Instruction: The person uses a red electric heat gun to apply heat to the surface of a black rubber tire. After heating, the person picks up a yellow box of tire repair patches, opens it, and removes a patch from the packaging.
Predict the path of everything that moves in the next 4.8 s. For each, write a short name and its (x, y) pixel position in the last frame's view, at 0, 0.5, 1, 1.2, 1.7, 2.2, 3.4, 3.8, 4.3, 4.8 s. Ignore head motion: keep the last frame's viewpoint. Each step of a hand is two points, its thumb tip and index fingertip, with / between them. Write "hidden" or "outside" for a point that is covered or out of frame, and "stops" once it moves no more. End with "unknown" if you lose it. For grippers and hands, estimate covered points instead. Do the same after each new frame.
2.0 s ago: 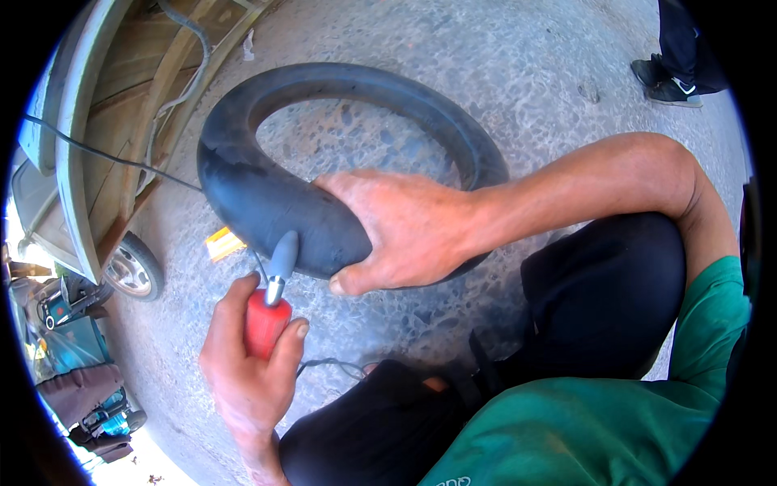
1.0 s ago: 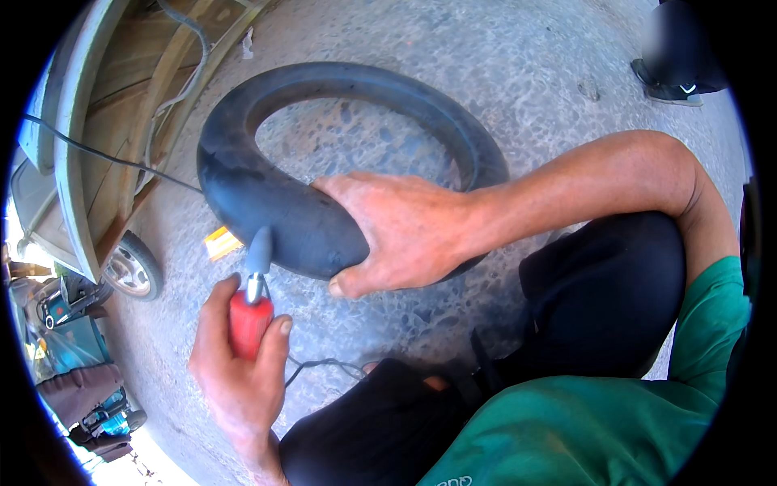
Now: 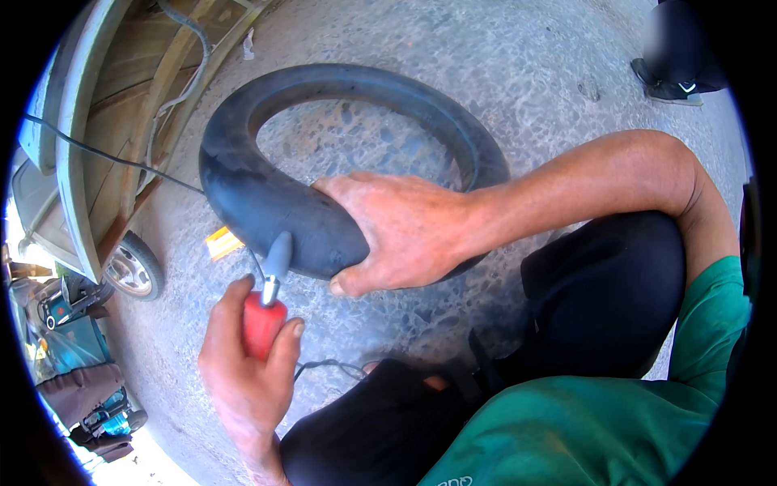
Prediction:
black rubber inner tube: (287, 213) (287, 210) (281, 156) (296, 121) (309, 128) (301, 144) (288, 144) (288, 146) (287, 155) (278, 170)
red corded electric tool: (265, 316) (240, 326) (234, 338) (255, 323) (257, 292) (262, 294) (256, 307) (267, 303) (270, 302) (276, 295)
left hand: (290, 325)/(247, 282) (267, 335)/(228, 294) (270, 358)/(214, 303) (291, 338)/(230, 281) (297, 304)/(238, 250) (300, 306)/(241, 251) (296, 326)/(234, 265) (302, 318)/(245, 260) (304, 321)/(244, 257) (311, 316)/(253, 253)
right hand: (348, 281)/(338, 199) (345, 282)/(335, 212) (352, 239)/(329, 160) (378, 223)/(341, 116) (393, 227)/(349, 126) (390, 239)/(344, 138) (390, 236)/(350, 115) (392, 236)/(355, 121) (392, 244)/(352, 125) (389, 247)/(353, 135)

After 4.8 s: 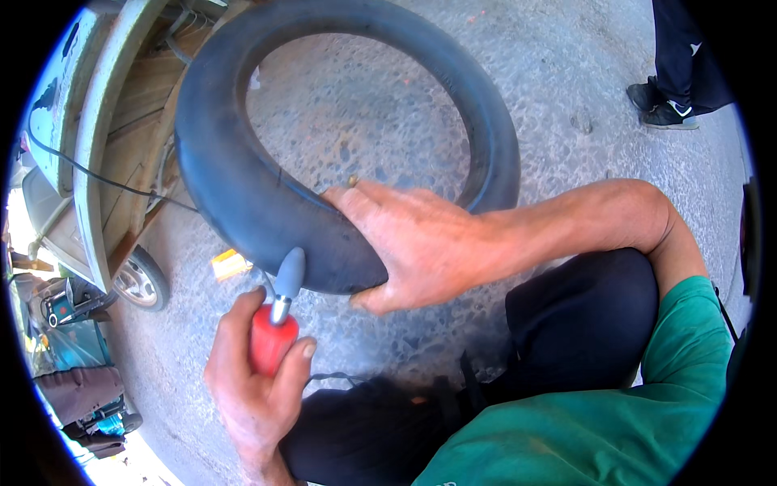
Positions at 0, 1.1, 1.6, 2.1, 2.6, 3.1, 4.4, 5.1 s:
black rubber inner tube: (277, 225) (284, 219) (284, 219) (284, 220) (307, 202) (305, 208) (286, 224) (305, 221)
red corded electric tool: (274, 328) (286, 326) (295, 326) (284, 325) (272, 331) (278, 330) (295, 327) (254, 336)
left hand: (302, 345)/(257, 294) (313, 345)/(271, 298) (315, 344)/(275, 296) (304, 339)/(264, 293) (294, 349)/(252, 301) (300, 344)/(259, 298) (314, 345)/(270, 294) (276, 340)/(225, 299)
right hand: (368, 292)/(341, 193) (368, 280)/(347, 186) (369, 282)/(348, 189) (371, 285)/(350, 191) (362, 276)/(354, 205) (357, 282)/(361, 218) (370, 291)/(350, 202) (370, 287)/(354, 201)

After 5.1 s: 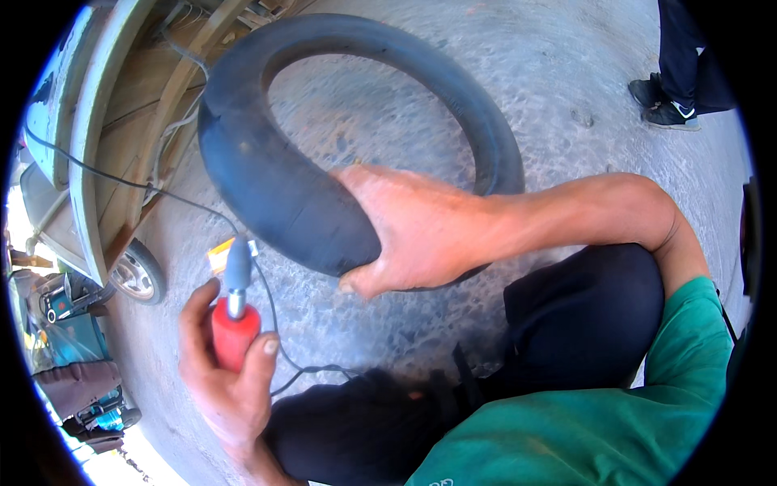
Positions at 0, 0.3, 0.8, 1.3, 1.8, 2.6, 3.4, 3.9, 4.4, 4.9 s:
black rubber inner tube: (295, 209) (290, 205) (306, 177) (345, 155) (367, 136) (427, 105) (424, 96) (413, 93) (406, 117) (410, 129)
red corded electric tool: (236, 326) (184, 334) (265, 331) (288, 329) (292, 333) stops
yellow patch box: (220, 256) (220, 256) (220, 256) (220, 256) (220, 256) (220, 256) (220, 256) (235, 252) (235, 272) (243, 303)
foil strip of tire patches: (247, 251) (247, 251) (247, 251) (247, 251) (247, 251) (247, 251) (248, 249) (248, 248) (237, 280) (244, 318)
left hand: (263, 331)/(214, 289) (207, 322)/(195, 307) (288, 315)/(284, 318) (313, 320)/(297, 321) (310, 318)/(292, 319) (266, 303)/(264, 302) (245, 253)/(236, 248) (235, 265)/(220, 240) (244, 283)/(217, 262) (265, 299)/(218, 280)
right hand: (360, 278)/(346, 190) (366, 263)/(357, 189) (349, 218)/(348, 150) (414, 153)/(349, 161) (430, 130)/(376, 147) (453, 44)/(401, 88) (458, 58)/(405, 101) (431, 68)/(389, 105) (442, 83)/(395, 110) (433, 89)/(389, 115)

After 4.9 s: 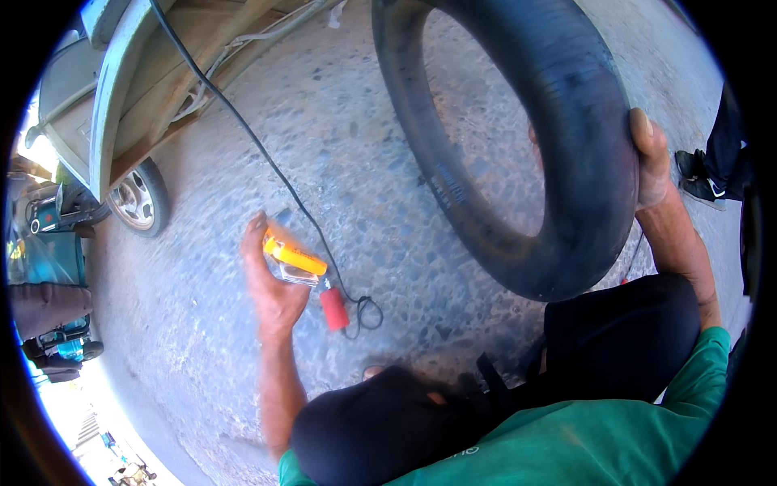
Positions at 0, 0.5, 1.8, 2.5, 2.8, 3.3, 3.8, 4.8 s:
black rubber inner tube: (580, 128) (630, 132) (549, 147) stops
yellow patch box: (295, 255) (329, 255) (331, 256) (338, 248) (388, 243) (424, 216) (464, 255) (448, 241)
foil strip of tire patches: (297, 275) (329, 271) (282, 279) (316, 263) (324, 260) (315, 274) (332, 327) (361, 322)
left hand: (310, 258)/(263, 220) (337, 265)/(298, 225) (351, 285)/(329, 220) (272, 277)/(298, 227) (333, 257)/(336, 235) (282, 282)/(284, 268) (295, 315)/(296, 298) (373, 324)/(355, 286)
right hand: (632, 110)/(555, 106) (653, 89)/(597, 81) (406, 291)/(391, 208) (371, 245)/(417, 215) (389, 210)/(428, 238) (458, 174)/(437, 216) (517, 194)/(440, 227) (491, 190)/(445, 226)

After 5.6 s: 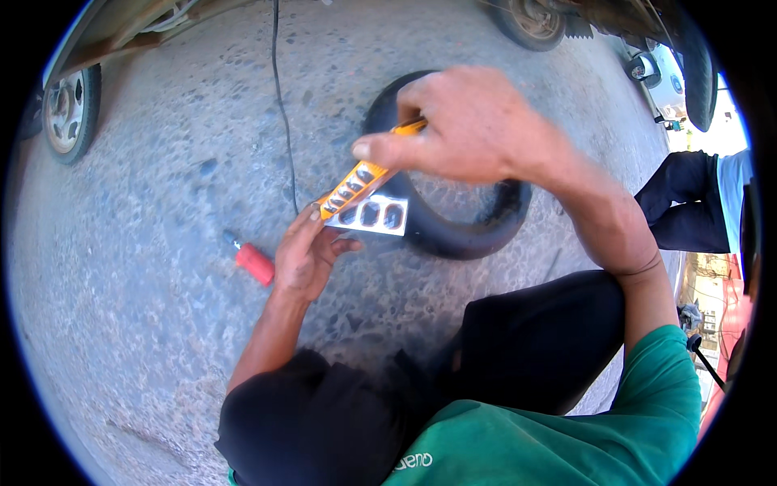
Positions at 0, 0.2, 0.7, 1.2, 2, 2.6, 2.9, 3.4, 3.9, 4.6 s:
yellow patch box: (358, 182) (378, 168) (397, 153) (421, 144) (384, 172) (377, 181) (369, 189) (370, 173) (377, 190) (391, 195)
foil strip of tire patches: (368, 215) (365, 215) (359, 236) (304, 241) (293, 216) (188, 213) (266, 225) (299, 240) (326, 234) (317, 275)
green and silver glue tube: hidden hidden (333, 201) (309, 190) (307, 186) (292, 201) (296, 199) hidden hidden hidden
left hand: (316, 208)/(339, 194) (313, 210)/(337, 196) (320, 219)/(324, 207) (253, 219)/(251, 206) (290, 206)/(276, 184) (154, 211)/(154, 182) (292, 218)/(279, 182) (284, 210)/(284, 190) (318, 216)/(312, 196) (332, 224)/(321, 212)
right hand: (371, 149)/(439, 137) (394, 131)/(438, 131) (420, 95)/(429, 134) (458, 94)/(418, 138) (428, 123)/(401, 176) (424, 128)/(390, 190) (416, 135)/(386, 195) (407, 126)/(403, 173) (381, 160)/(417, 205) (398, 140)/(414, 192)

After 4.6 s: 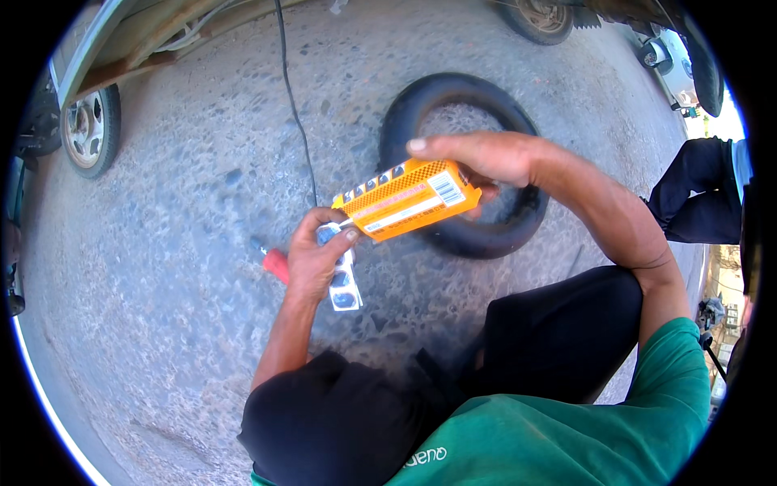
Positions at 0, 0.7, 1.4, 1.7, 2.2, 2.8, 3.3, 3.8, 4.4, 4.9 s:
yellow patch box: (407, 199) (414, 184) (409, 193) (407, 188) (388, 202) (413, 191) (429, 221) (418, 218) (394, 197) (404, 206)
foil strip of tire patches: (341, 277) (290, 290) (276, 301) (278, 296) (317, 295) (280, 307) (306, 321) (308, 309) (289, 299) (285, 305)
green and silver glue tube: hidden (320, 223) (296, 226) (299, 240) (304, 237) (312, 232) (324, 223) (326, 223) (312, 233) (312, 234)
small foil-backed patch: hidden hidden (355, 211) (344, 201) (325, 229) (275, 224) (313, 253) (313, 244) (283, 227) (285, 237)
left hand: (354, 229)/(343, 217) (299, 245)/(294, 232) (272, 250)/(269, 239) (280, 257)/(277, 247) (327, 238)/(321, 224) (260, 251)/(270, 221) (294, 272)/(298, 248) (299, 260)/(297, 251) (274, 243)/(273, 243) (274, 253)/(276, 251)
right hand: (409, 148)/(430, 196) (415, 154)/(441, 179) (432, 142)/(428, 184) (442, 135)/(419, 180) (421, 156)/(404, 202) (445, 146)/(418, 188) (453, 150)/(418, 198) (449, 159)/(411, 195) (406, 217)/(411, 160) (418, 145)/(418, 164)

